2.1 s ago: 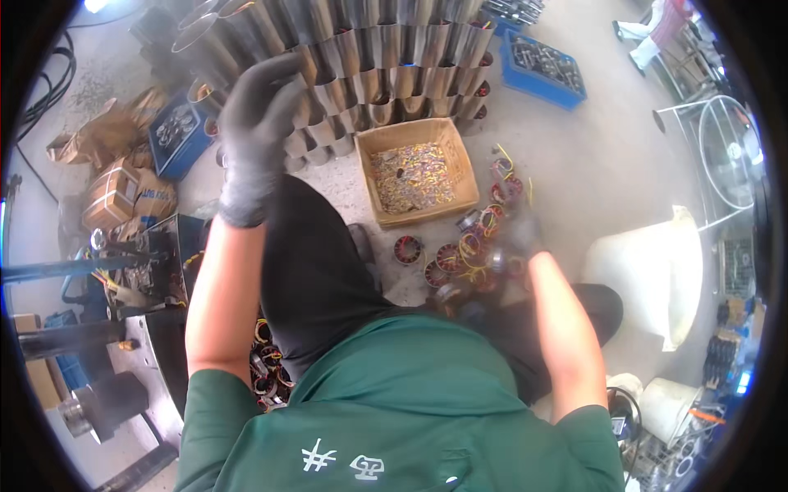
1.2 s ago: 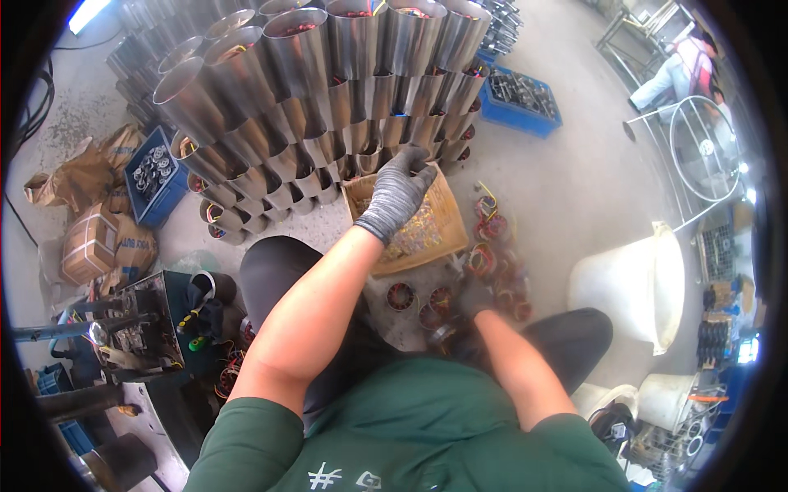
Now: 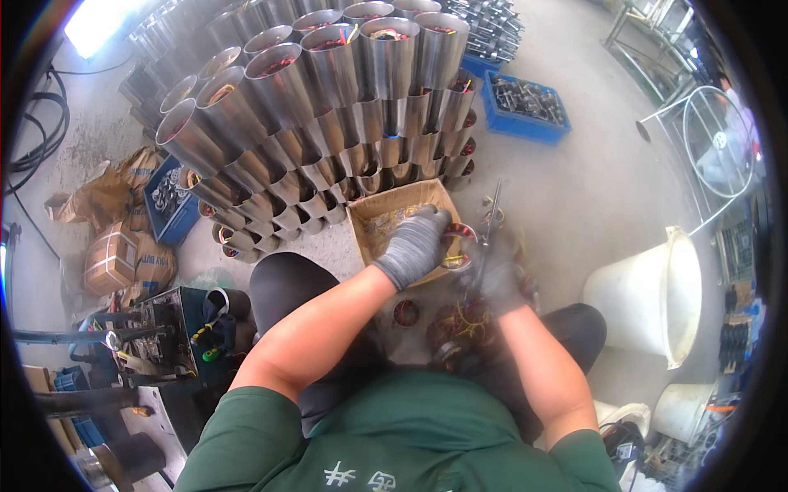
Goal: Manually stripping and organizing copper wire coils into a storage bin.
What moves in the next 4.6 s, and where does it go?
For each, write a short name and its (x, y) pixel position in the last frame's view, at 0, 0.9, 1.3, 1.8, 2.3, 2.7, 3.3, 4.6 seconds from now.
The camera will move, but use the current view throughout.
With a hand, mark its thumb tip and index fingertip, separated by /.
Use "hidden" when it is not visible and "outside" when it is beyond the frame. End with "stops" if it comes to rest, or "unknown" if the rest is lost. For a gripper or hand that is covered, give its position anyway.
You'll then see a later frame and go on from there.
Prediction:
metal scissors: (488, 234) (490, 225) (504, 230) (493, 238) (485, 236) (463, 249) (453, 248) (452, 253)
copper coil stator with colored leads: (458, 248) (462, 259) (471, 248) (462, 263) (452, 256) (407, 252) (411, 261) (410, 248)
left hand: (445, 238)/(444, 224) (453, 258)/(455, 249) (422, 241)/(431, 214) (437, 245)/(442, 218) (440, 244)/(442, 247) (420, 229)/(421, 232) (424, 237)/(423, 236) (418, 228)/(419, 231)
right hand: (463, 243)/(475, 235) (475, 238)/(478, 235) (485, 232)/(484, 229) (476, 241)/(481, 235) (464, 246)/(466, 239) (453, 258)/(453, 247) (447, 260)/(441, 259) (447, 259)/(443, 253)

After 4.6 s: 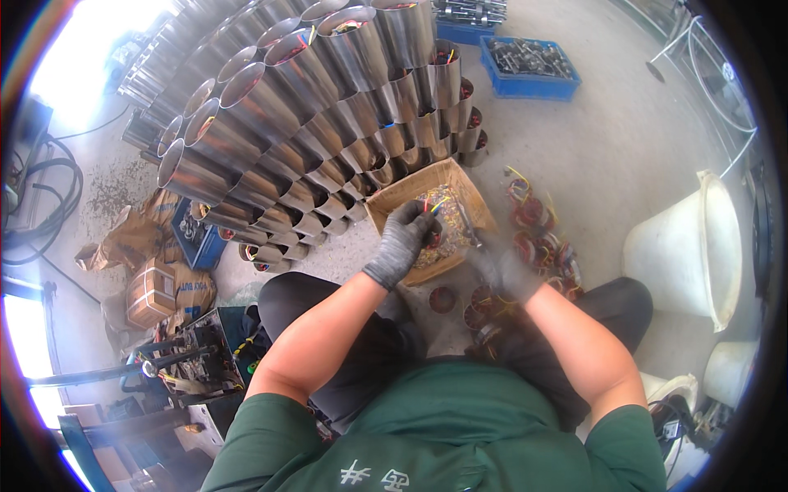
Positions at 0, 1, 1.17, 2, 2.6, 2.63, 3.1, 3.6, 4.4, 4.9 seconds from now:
metal scissors: (472, 234) (475, 226) (472, 249) (523, 212) (503, 219) (511, 219) (520, 215) hidden hidden (517, 239)
copper coil stator with colored leads: (427, 235) (428, 235) (430, 246) (266, 218) (299, 410) (304, 406) hidden hidden hidden hidden
copper coil stator with colored leads: hidden hidden hidden hidden hidden hidden hidden hidden (524, 235) (497, 243)
left hand: (432, 213)/(435, 216) (432, 213)/(434, 214) (438, 221)/(439, 220) (264, 233)/(269, 228) (286, 394)/(286, 393) (286, 398)/(287, 398) (258, 364)/(255, 360) (424, 171)/(422, 156) (472, 220)/(463, 193) (486, 256)/(488, 241)
right hand: (467, 241)/(463, 235) (474, 240)/(467, 235) (459, 257)/(457, 244) (502, 211)/(495, 213) (504, 217)/(494, 215) (500, 217)/(490, 214) (514, 221)/(508, 225) (533, 242)/(541, 227) (528, 215)/(526, 214) (502, 227)/(512, 216)

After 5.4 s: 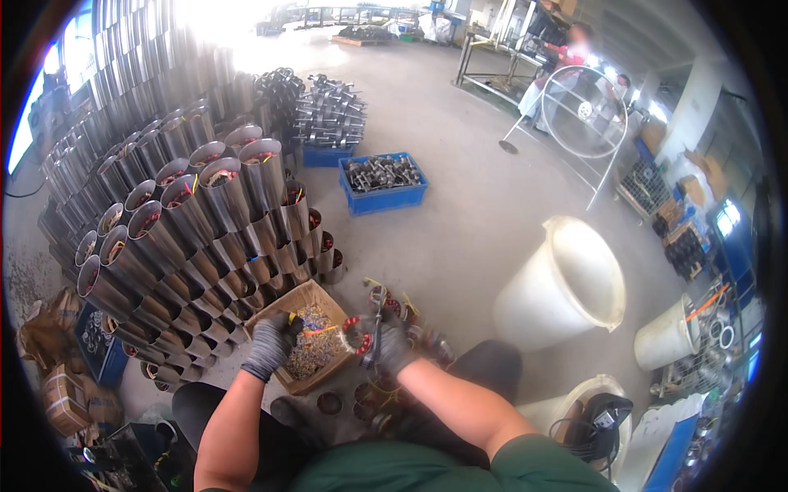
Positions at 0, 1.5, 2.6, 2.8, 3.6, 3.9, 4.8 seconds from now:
metal scissors: (376, 326) (359, 353) (335, 342) (334, 349) (321, 342) (333, 337) hidden
copper coil stator with colored leads: (356, 336) (310, 348) (303, 356) (299, 356) (302, 361) (293, 359) (230, 328)
left hand: (296, 325)/(292, 326) (306, 324)/(310, 320) (300, 330)/(303, 333) (300, 332)/(300, 333) (304, 337)/(304, 337) (301, 337)/(300, 336) (208, 313)/(214, 313)
right hand: (359, 323)/(363, 313) (342, 354)/(344, 342) (333, 354)/(333, 350) (334, 361)/(331, 359) (319, 359)/(318, 352) (328, 352)/(328, 345) (386, 324)/(396, 321)

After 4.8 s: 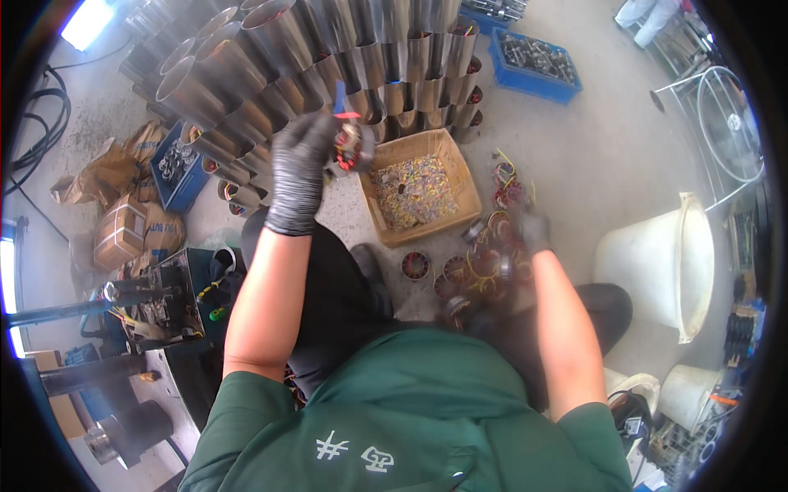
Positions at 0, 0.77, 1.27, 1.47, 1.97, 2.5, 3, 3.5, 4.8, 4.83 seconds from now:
metal scissors: hidden hidden hidden hidden hidden (548, 188) (506, 181) (530, 187) hidden hidden
copper coil stator with colored leads: (352, 146) (261, 329) (263, 320) hidden hidden hidden hidden hidden hidden hidden
copper coil stator with colored leads: hidden hidden (510, 227) (502, 225) (492, 243) (521, 233) (501, 240) (515, 236) (453, 222) (456, 223)
left hand: (332, 119)/(339, 123) (238, 316)/(242, 317) (262, 340)/(257, 329) (247, 270)/(241, 257) (462, 205)/(465, 195) (481, 246)/(486, 243) (460, 228)/(461, 223) (475, 265)/(491, 246) (443, 226)/(452, 215) (445, 231)/(455, 221)
right hand: (511, 206)/(519, 207) (511, 243)/(516, 244) (501, 220)/(503, 217) (503, 199)/(497, 203) (504, 219)/(502, 214) (527, 211)/(526, 201) (504, 212)/(499, 212) (533, 206)/(516, 204) (519, 222)/(521, 221) (512, 227)/(514, 225)

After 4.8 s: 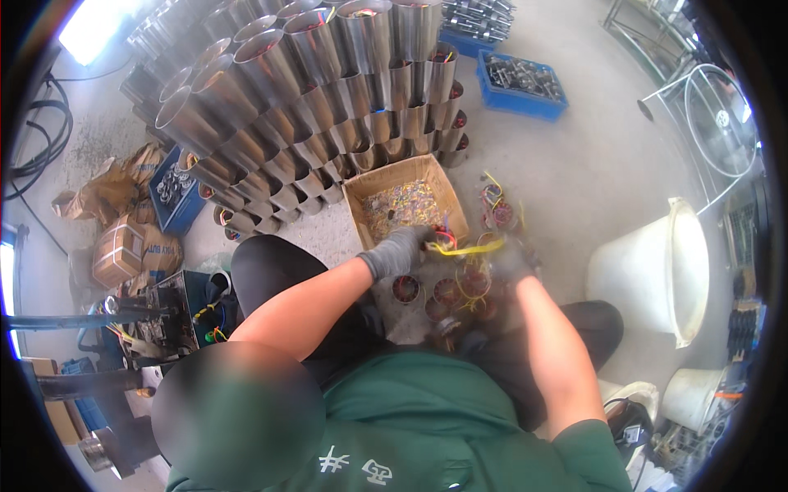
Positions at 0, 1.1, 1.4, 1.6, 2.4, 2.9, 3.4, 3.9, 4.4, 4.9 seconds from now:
metal scissors: hidden (504, 209) (507, 208) (500, 212) (474, 227) (458, 236) (448, 227) (443, 226) (448, 220) (419, 224)
copper coil stator with colored leads: (437, 244) (459, 220) (465, 212) (450, 229) (430, 233) (400, 227) (406, 236) (401, 238) stops
left hand: (426, 252)/(435, 241) (383, 167)/(391, 173) (440, 229)/(425, 184) (449, 268)/(449, 203) (420, 193)/(427, 192) (410, 193)/(417, 196) (422, 232)/(421, 228) (417, 229)/(417, 225) (406, 211)/(403, 205) (410, 215)/(409, 209)
right hand: (495, 243)/(498, 241) (471, 211)/(467, 205) (475, 210)/(472, 203) (464, 219)/(462, 216) (452, 236)/(451, 234) (445, 239)/(447, 222) (448, 241)/(446, 240) (447, 246)/(446, 241) (444, 235)/(442, 230) (419, 237)/(418, 235)

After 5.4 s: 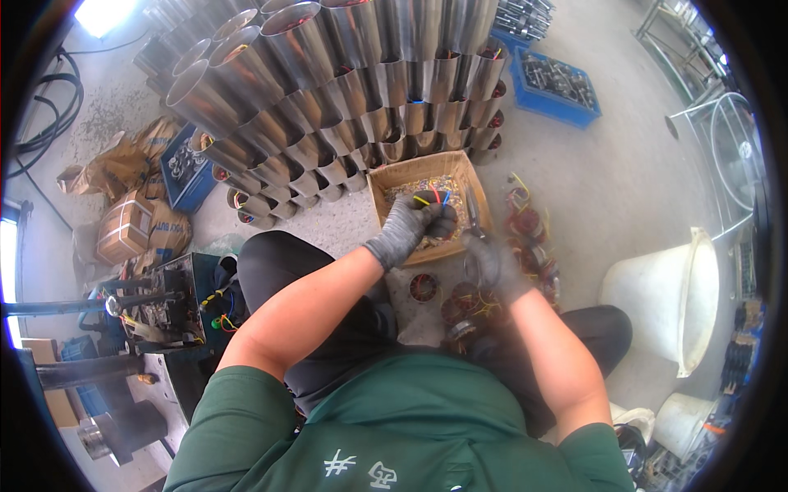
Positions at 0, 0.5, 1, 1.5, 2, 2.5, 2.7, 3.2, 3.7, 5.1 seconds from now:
metal scissors: (474, 224) (478, 227) (481, 224) hidden hidden hidden (558, 194) (556, 218) (522, 230) (475, 231)
copper coil stator with colored leads: (440, 223) (424, 248) (424, 250) (304, 141) (259, 340) (266, 332) hidden hidden hidden hidden
copper coil stator with colored leads: hidden hidden hidden hidden hidden (521, 234) (518, 219) (512, 240) (487, 251) (441, 229)
left hand: (441, 203)/(446, 203) (445, 214)/(448, 212) (440, 227)/(440, 218) (258, 143)/(268, 130) (246, 308)/(249, 306) (247, 330)/(243, 329) (236, 268)/(235, 256) (492, 242)/(484, 227) (476, 247)/(478, 217) (442, 218)/(446, 221)
right hand: (465, 236)/(464, 239) (470, 244)/(473, 224) (472, 237)/(473, 232) (511, 246)/(523, 244) (505, 270)/(508, 249) (523, 215)/(515, 216) (540, 198)/(521, 197) (528, 238)/(525, 219) (487, 250)/(500, 229) (474, 249)/(471, 234)

